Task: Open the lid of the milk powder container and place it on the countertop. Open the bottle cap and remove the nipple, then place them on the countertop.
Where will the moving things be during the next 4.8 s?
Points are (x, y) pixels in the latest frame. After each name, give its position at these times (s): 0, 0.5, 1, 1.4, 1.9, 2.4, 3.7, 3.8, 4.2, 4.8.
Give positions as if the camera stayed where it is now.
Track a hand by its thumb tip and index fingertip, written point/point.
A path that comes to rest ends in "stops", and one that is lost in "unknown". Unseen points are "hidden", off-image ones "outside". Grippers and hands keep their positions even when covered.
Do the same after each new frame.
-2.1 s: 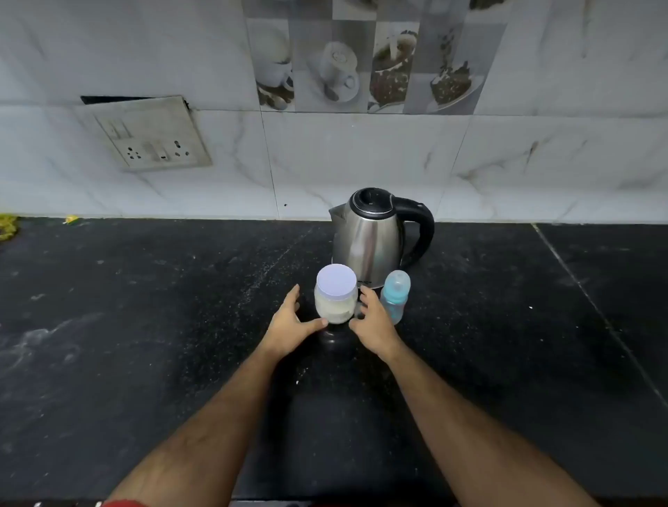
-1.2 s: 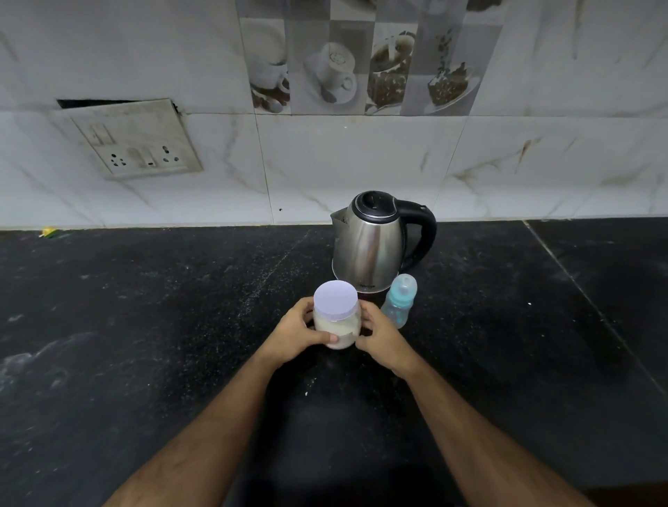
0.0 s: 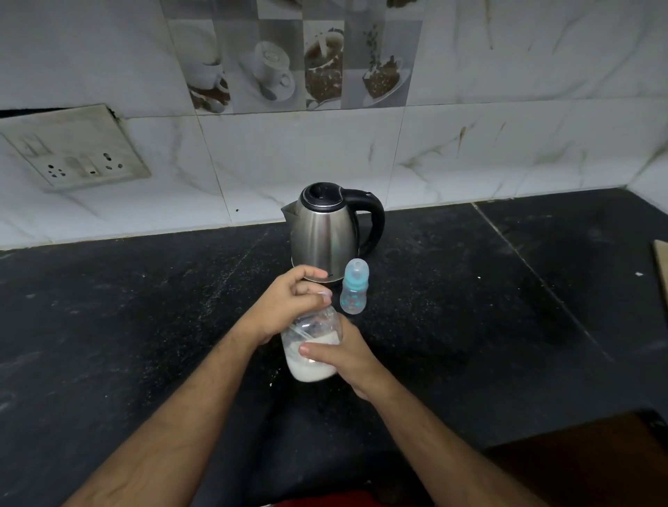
clear milk powder jar: (312, 347) (304, 341) (305, 346) (301, 344) (295, 347) (302, 338) (282, 327) (274, 324) (248, 315) (251, 318)
lavender jar lid: (311, 302) (301, 295) (295, 311) (292, 309) (289, 311) (261, 311) (216, 327) (209, 328) stops
mint green measuring spoon: (302, 335) (319, 337) (320, 342) (316, 340) (312, 344) (317, 339) (293, 329) (284, 326) (256, 315) (255, 317)
left hand: (327, 302)/(327, 280) (326, 295)/(311, 280) (282, 330)/(269, 292) (297, 331)/(271, 284) (309, 323)/(287, 283) (247, 290)/(267, 298) (217, 330)/(211, 324) (236, 338)/(233, 328) (232, 340)/(234, 321) (307, 339)/(309, 331)
right hand: (300, 350)/(306, 321) (283, 357)/(310, 311) (290, 363)/(310, 319) (286, 360)/(307, 317) (278, 365)/(299, 320) (289, 366)/(311, 315) (269, 353)/(288, 315) (262, 354)/(281, 314) (229, 344)/(259, 306) (337, 323)/(344, 319)

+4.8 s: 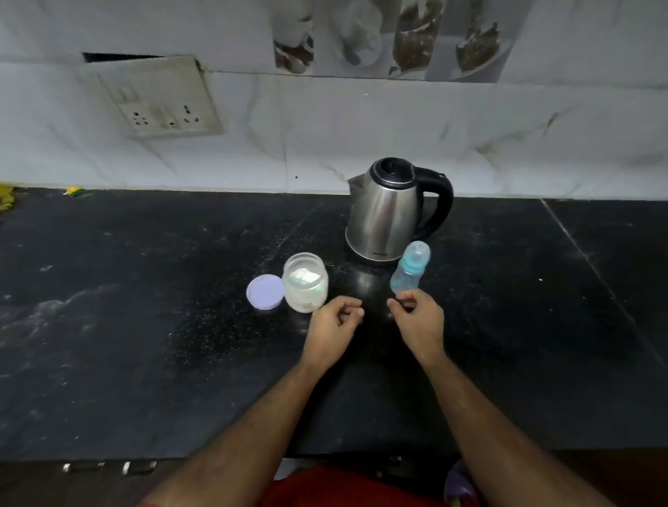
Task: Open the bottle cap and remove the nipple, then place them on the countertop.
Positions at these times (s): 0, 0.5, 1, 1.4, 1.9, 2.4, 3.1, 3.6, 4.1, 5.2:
clear baby bottle: (405, 279) (407, 283) (413, 311) (434, 322) (444, 317) (469, 315) (481, 318) (462, 321) (459, 316) (444, 314)
clear bottle cap: (416, 253) (416, 253) (418, 272) (440, 279) (451, 273) (438, 260) (431, 285) hidden hidden (431, 285)
bottle nipple with blue ring: (412, 263) (413, 264) (417, 287) (440, 295) (448, 289) (475, 287) (486, 289) (465, 279) (454, 274) (439, 285)
left hand: (359, 313)/(363, 306) (409, 276)/(393, 250) (421, 291)/(410, 267) (449, 295)/(439, 275) (456, 283)/(443, 267) (445, 267)/(428, 252) (436, 298)/(414, 267) (484, 267)/(474, 264) (475, 277)/(468, 249) (453, 277)/(432, 262)
right hand: (389, 303)/(397, 300) (402, 293)/(417, 265) (408, 311)/(418, 301) (425, 320)/(430, 296) (433, 313)/(443, 291) (456, 313)/(478, 295) (470, 315)/(487, 294) (459, 308)/(442, 299) (445, 314)/(438, 309) (428, 321)/(435, 304)

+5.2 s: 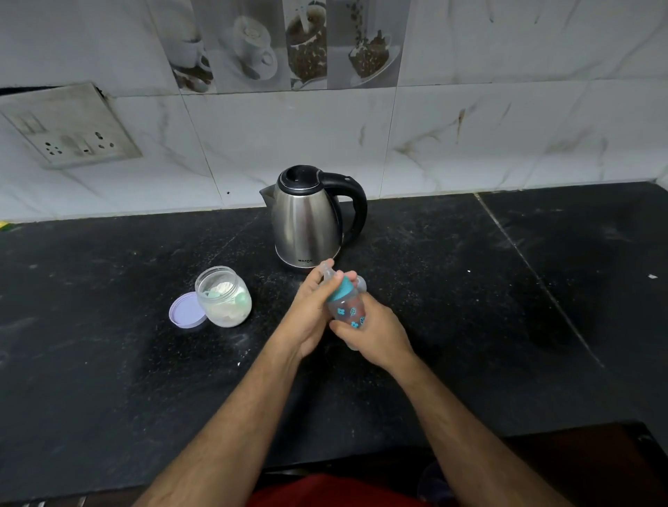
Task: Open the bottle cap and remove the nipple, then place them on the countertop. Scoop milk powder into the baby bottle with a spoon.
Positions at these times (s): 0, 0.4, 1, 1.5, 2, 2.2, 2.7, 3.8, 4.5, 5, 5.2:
clear milk powder jar: (223, 298) (223, 298) (223, 298) (223, 298) (223, 298) (223, 298) (223, 298) (223, 298) (231, 298) (244, 305) (244, 307)
clear baby bottle: (350, 314) (345, 317) (347, 318) (362, 319) (375, 317) (376, 316) (371, 318) (299, 321) stops
bottle nipple with blue ring: (338, 285) (329, 281) (330, 282) (322, 278) (322, 292) stops
left hand: (346, 276)/(338, 264) (351, 287)/(333, 253) (346, 290)/(337, 261) (328, 289)/(332, 271) (326, 310)/(328, 285) (325, 305)/(326, 284) (315, 307)/(305, 273) (234, 337)/(220, 328) (250, 316)/(226, 279) (255, 328)/(245, 282) (254, 331)/(244, 281)
right hand: (331, 322)/(343, 305) (325, 326)/(332, 309) (327, 330)/(336, 303) (343, 330)/(360, 312) (357, 331)/(375, 306) (357, 332)/(374, 305) (352, 334)/(369, 309) (305, 325)/(317, 295) (255, 293)/(254, 294) (248, 299)/(244, 299) (250, 305)/(249, 300)

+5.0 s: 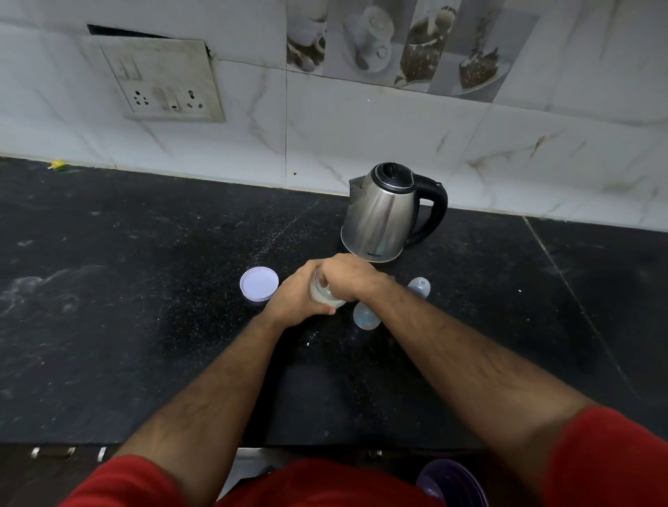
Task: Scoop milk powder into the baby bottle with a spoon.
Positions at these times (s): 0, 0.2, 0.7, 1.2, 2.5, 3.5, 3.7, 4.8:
mint green measuring spoon: hidden hidden hidden (331, 279) hidden (349, 273) (351, 273) (392, 276)
left hand: (335, 313)/(329, 267) (333, 315)/(327, 266) (332, 316)/(326, 266) (336, 315)/(330, 267) (337, 313)/(333, 264) (344, 307)/(332, 264) (345, 307)/(331, 263) (350, 306)/(332, 266)
right hand: (333, 285)/(325, 283) (332, 290)/(328, 285) (331, 296)/(329, 293) (340, 286)/(339, 281) (341, 283)/(348, 287) (363, 264)/(369, 270) (364, 263)/(367, 270) (415, 270)/(415, 279)

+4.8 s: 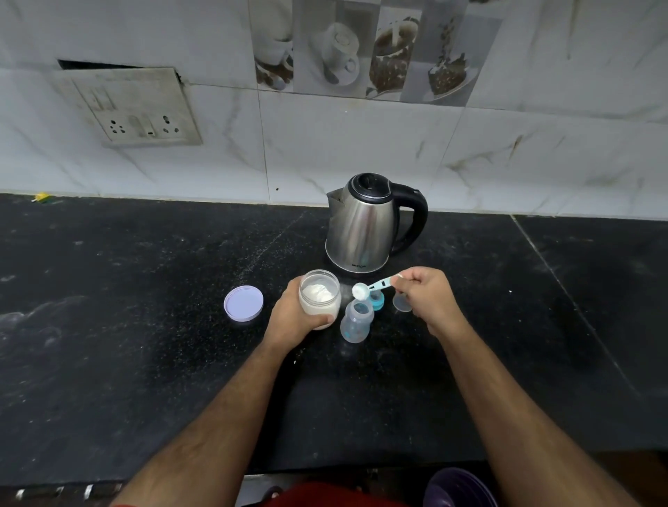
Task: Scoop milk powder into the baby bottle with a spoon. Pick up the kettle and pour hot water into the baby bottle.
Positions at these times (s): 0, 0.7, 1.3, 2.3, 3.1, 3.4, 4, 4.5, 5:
clear milk powder jar: (319, 298) (318, 299) (316, 300) (283, 292) stops
clear baby bottle: (357, 321) (357, 321) (357, 321) (357, 321) (357, 321) (357, 317) (353, 307) stops
mint green measuring spoon: (373, 287) (368, 311) (368, 292) (283, 281) stops
left hand: (334, 321)/(313, 281) (332, 321)/(311, 281) (331, 321)/(310, 281) (296, 314)/(262, 270) (369, 341)/(338, 301) (377, 334)/(355, 303) (372, 322)/(357, 299) stops
right hand: (395, 280)/(395, 289) (385, 326)/(381, 319) (387, 295)/(384, 296) (327, 274)/(330, 281) (393, 306)/(384, 301) (405, 266)/(406, 256) (400, 224)/(405, 221) (396, 235)/(400, 230) (401, 224)/(404, 218)

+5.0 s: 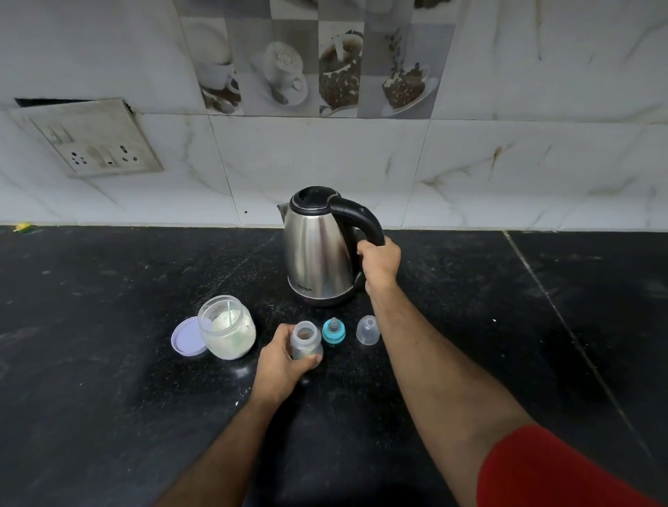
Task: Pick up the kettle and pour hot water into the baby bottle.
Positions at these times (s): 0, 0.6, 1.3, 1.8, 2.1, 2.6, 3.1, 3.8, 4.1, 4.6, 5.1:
clear baby bottle: (305, 342) (304, 344) (290, 364) (276, 356) (278, 349) (291, 354) (295, 352) (292, 354) stops
steel electric kettle: (318, 247) (347, 214) (365, 375) (361, 367) (364, 366) (373, 376) (377, 375) (377, 369) stops
left hand: (321, 361)/(306, 338) (320, 362)/(305, 340) (302, 381)/(295, 348) (286, 374)/(282, 334) (289, 368)/(280, 336) (301, 373)/(295, 340) (306, 370)/(299, 338) (301, 372)/(294, 340) stops
right hand: (358, 249)/(360, 243) (415, 218)/(425, 219) (433, 363)/(434, 360) (423, 341)/(423, 333) (424, 327)/(426, 320) (428, 327)/(427, 314) (425, 322)/(432, 325) (424, 311)/(433, 316) (426, 309)/(436, 313) (430, 310)/(438, 313) (432, 308)/(439, 308)

